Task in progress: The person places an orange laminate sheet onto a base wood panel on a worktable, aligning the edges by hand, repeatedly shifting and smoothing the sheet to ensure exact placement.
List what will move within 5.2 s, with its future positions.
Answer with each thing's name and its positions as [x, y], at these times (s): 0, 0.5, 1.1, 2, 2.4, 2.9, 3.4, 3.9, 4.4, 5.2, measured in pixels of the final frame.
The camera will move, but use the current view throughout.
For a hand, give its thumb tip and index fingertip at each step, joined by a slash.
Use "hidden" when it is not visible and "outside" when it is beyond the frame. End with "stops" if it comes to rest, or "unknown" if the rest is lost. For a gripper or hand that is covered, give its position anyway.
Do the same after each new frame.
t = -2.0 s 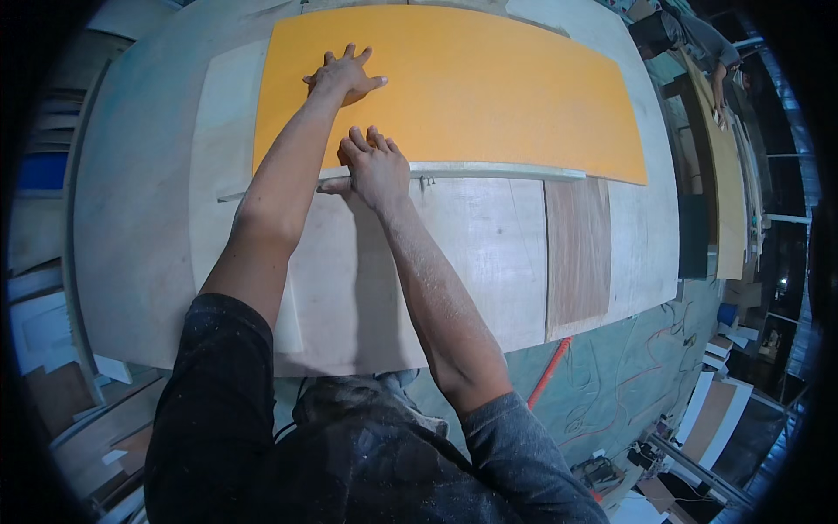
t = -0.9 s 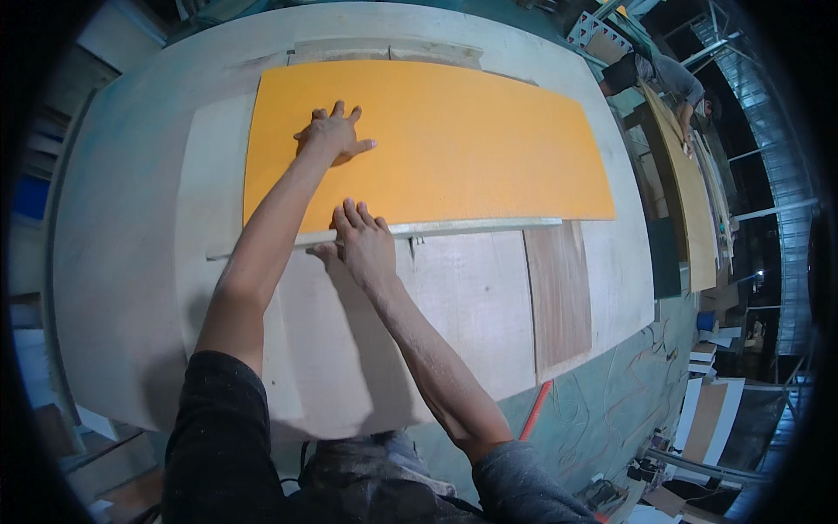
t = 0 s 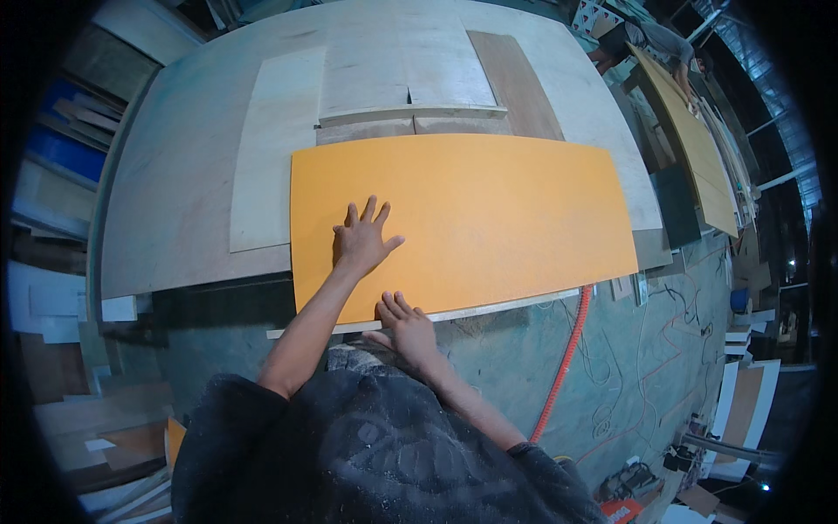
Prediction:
orange laminate sheet: [461, 220] [480, 219] [500, 206] [506, 208] [509, 206] [515, 198] [511, 184] [498, 114] [480, 74] [464, 41]
wooden sled panel with rails: [439, 316] [480, 298] [480, 298] [480, 298] [480, 298] [486, 292] [491, 278] [481, 187] [469, 125] [453, 77]
left hand: [398, 241]/[383, 204] [321, 280]/[311, 289] [344, 274]/[340, 275] [343, 278]/[339, 283] [347, 278]/[341, 285] [446, 211]/[429, 171] [442, 200]/[426, 163] unknown
right hand: [372, 332]/[383, 302] [608, 258]/[600, 258] [628, 256]/[624, 252] [630, 258]/[627, 253] [631, 257]/[627, 256] [419, 306]/[433, 269] [402, 303]/[417, 255] [389, 214]/[410, 169] [385, 153]/[400, 111] [384, 99]/[397, 73]

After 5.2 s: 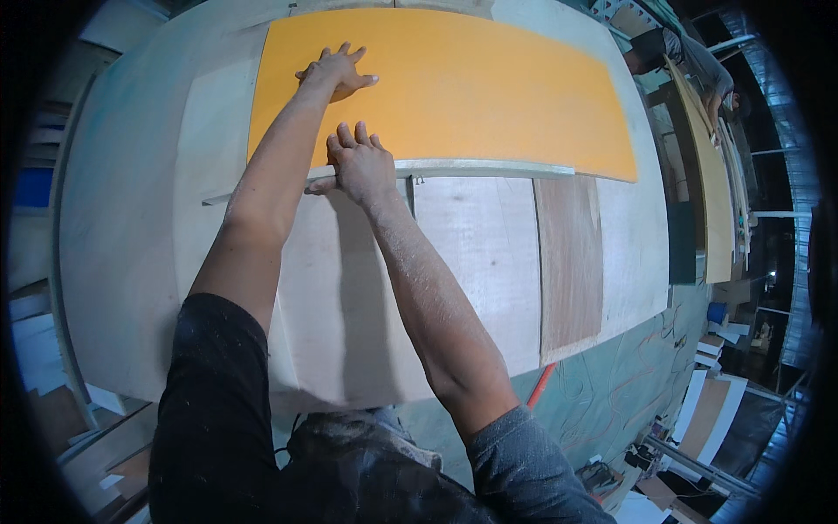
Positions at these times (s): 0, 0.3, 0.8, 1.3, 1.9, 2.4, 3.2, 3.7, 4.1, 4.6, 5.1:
orange laminate sheet: [443, 86] [425, 60] [427, 65] [463, 261] [466, 340] [449, 313] [454, 318] [491, 325] [468, 328] [472, 311] [470, 247]
wooden sled panel with rails: [419, 168] [403, 125] [392, 128] [437, 429] [446, 515] [446, 515] [446, 515] [446, 515] [446, 515] [468, 469] [471, 404]
left hand: [374, 79]/[362, 47] [368, 56]/[357, 26] [365, 70]/[356, 37] [384, 269]/[368, 212] [333, 380]/[300, 354] [288, 402]/[276, 399] [297, 405]/[284, 410] [323, 398]/[309, 399] [385, 357]/[367, 314] [395, 346]/[378, 298] [384, 263]/[369, 214]
right hand: [315, 192]/[336, 142] [301, 153]/[329, 104] [296, 174]/[326, 126] [335, 383]/[352, 345] [500, 388]/[508, 378] [565, 330]/[563, 325] [576, 342]/[570, 339] [599, 352]/[595, 347] [392, 452]/[405, 419] [360, 431]/[366, 396] [338, 369]/[354, 317]

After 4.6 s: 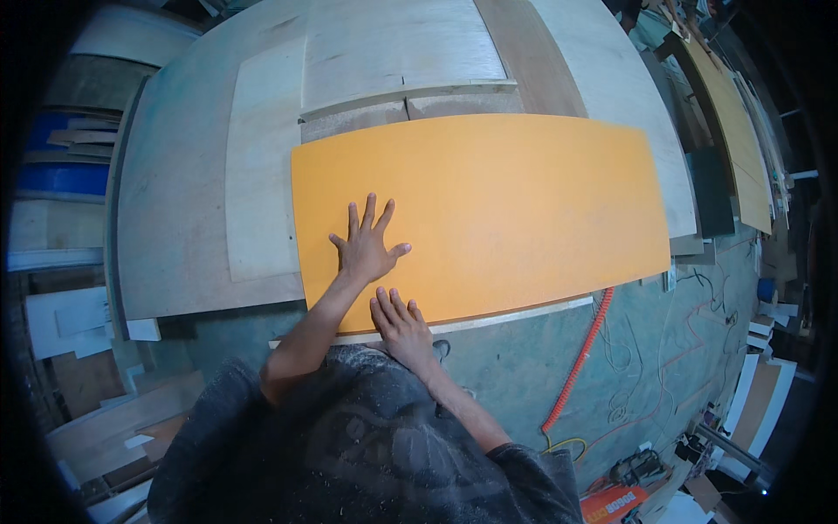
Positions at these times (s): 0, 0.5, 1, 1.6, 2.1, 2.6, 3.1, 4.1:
orange laminate sheet: [478, 216] [471, 160] [459, 102] [443, 71] [432, 50] [424, 44] [453, 128] [470, 230]
wooden sled panel with rails: [443, 327] [444, 248] [436, 177] [427, 137] [423, 112] [418, 112] [434, 220] [460, 333]
left hand: [406, 251]/[389, 205] [398, 181]/[383, 143] [388, 119]/[374, 87] unknown
right hand: [372, 345]/[377, 301] [355, 276]/[371, 227] [341, 213]/[356, 162] [339, 174]/[354, 126] [342, 138]/[357, 101] [329, 133]/[352, 91] [341, 243]/[361, 196] [383, 354]/[394, 321]

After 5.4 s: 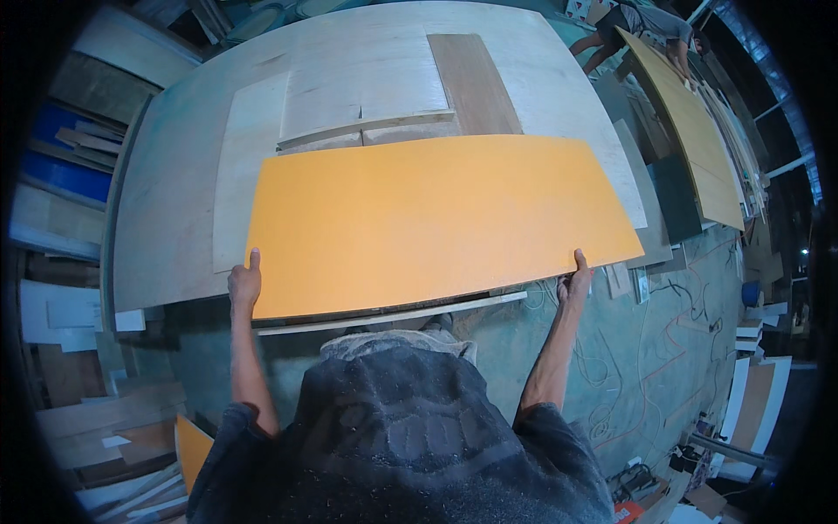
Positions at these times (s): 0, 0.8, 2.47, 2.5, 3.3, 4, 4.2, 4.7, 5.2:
orange laminate sheet: [439, 216] [438, 242] [178, 352] [176, 342] [154, 326] [170, 337] [171, 335] [169, 321] [181, 301]
left hand: [257, 249]/[244, 270] [258, 293]/[263, 315] [249, 494]/[270, 486] [247, 492]/[270, 485] [195, 442]/[203, 438] [199, 434]/[207, 425] [203, 435]/[211, 425] [212, 411]/[222, 397] [237, 362]/[263, 352]
right hand: [578, 249]/[581, 243] [586, 265]/[585, 255] [187, 207]/[184, 215] [184, 205]/[181, 213] [201, 221]/[202, 229] [227, 307]/[224, 311] [217, 300]/[211, 301] [220, 269]/[219, 273] [246, 239]/[245, 253]

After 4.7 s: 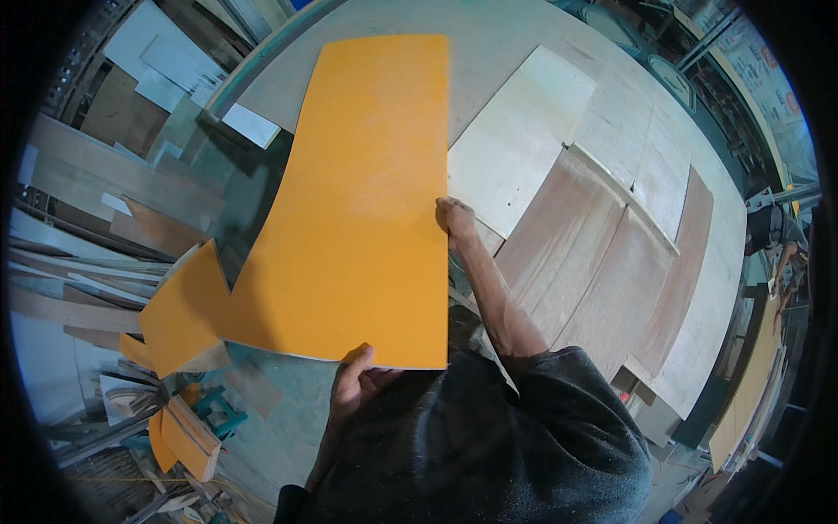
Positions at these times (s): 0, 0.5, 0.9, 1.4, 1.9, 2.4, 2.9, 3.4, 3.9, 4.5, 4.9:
orange laminate sheet: [360, 203] [393, 198] [423, 184] [435, 179] [452, 170] [452, 166] [460, 176] [471, 183] [467, 197] [472, 206] [469, 211]
left hand: [364, 347]/[381, 336] [435, 320]/[456, 324] [517, 284]/[535, 294] [418, 203]/[429, 208] [370, 185]/[375, 193] [399, 208]/[401, 218] [417, 232]/[417, 241] [350, 164]/[357, 171] [344, 193]/[353, 198] stops
right hand: [439, 198]/[435, 200] [507, 209]/[484, 213] [569, 305]/[534, 286] [522, 277]/[518, 266] [552, 249]/[551, 247] [569, 254]/[572, 256] [542, 304]/[567, 307] [531, 316]/[559, 320] [548, 328]/[565, 326] [562, 333]/[565, 337] [562, 332]/[562, 340]

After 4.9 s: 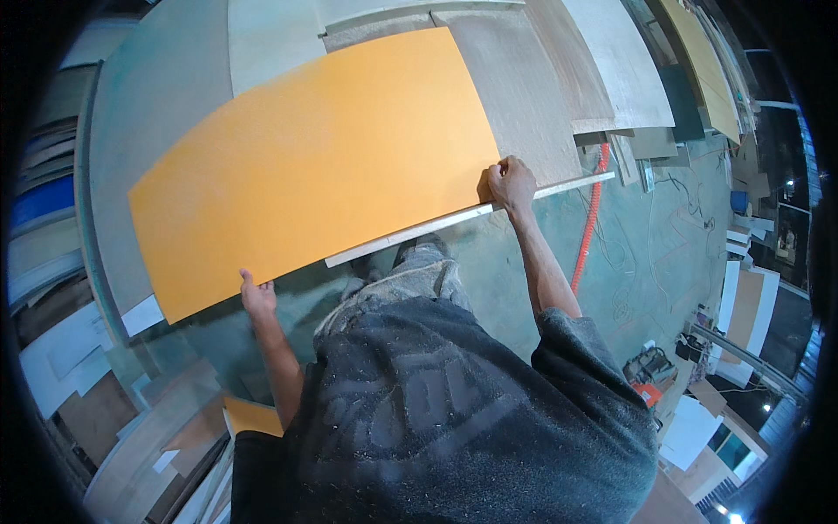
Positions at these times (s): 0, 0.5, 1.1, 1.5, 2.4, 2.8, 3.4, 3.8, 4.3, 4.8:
orange laminate sheet: [314, 170] [322, 167] [323, 166] [316, 169] [307, 168] [315, 163] [344, 144] [347, 136] [346, 127] [349, 117]
wooden sled panel with rails: [495, 107] [495, 107] [495, 107] [495, 107] [495, 107] [495, 107] [496, 100] [495, 92] [493, 90] [487, 80]
left hand: [239, 269]/[248, 263] [236, 270]/[243, 262] [231, 273]/[238, 266] [237, 268]/[246, 262] [231, 271]/[243, 265] [345, 108]/[311, 93] [428, 78]/[405, 44] [423, 72]/[400, 39] [416, 60]/[393, 28] [415, 48]/[391, 18]
right hand: [496, 165]/[503, 169] [496, 163]/[498, 162] [492, 167]/[497, 170] [497, 167]/[501, 168] [492, 166]/[496, 170] [437, 207]/[456, 174] [427, 224]/[426, 193] [410, 236]/[423, 186] [401, 214]/[415, 168] [399, 204]/[414, 150]

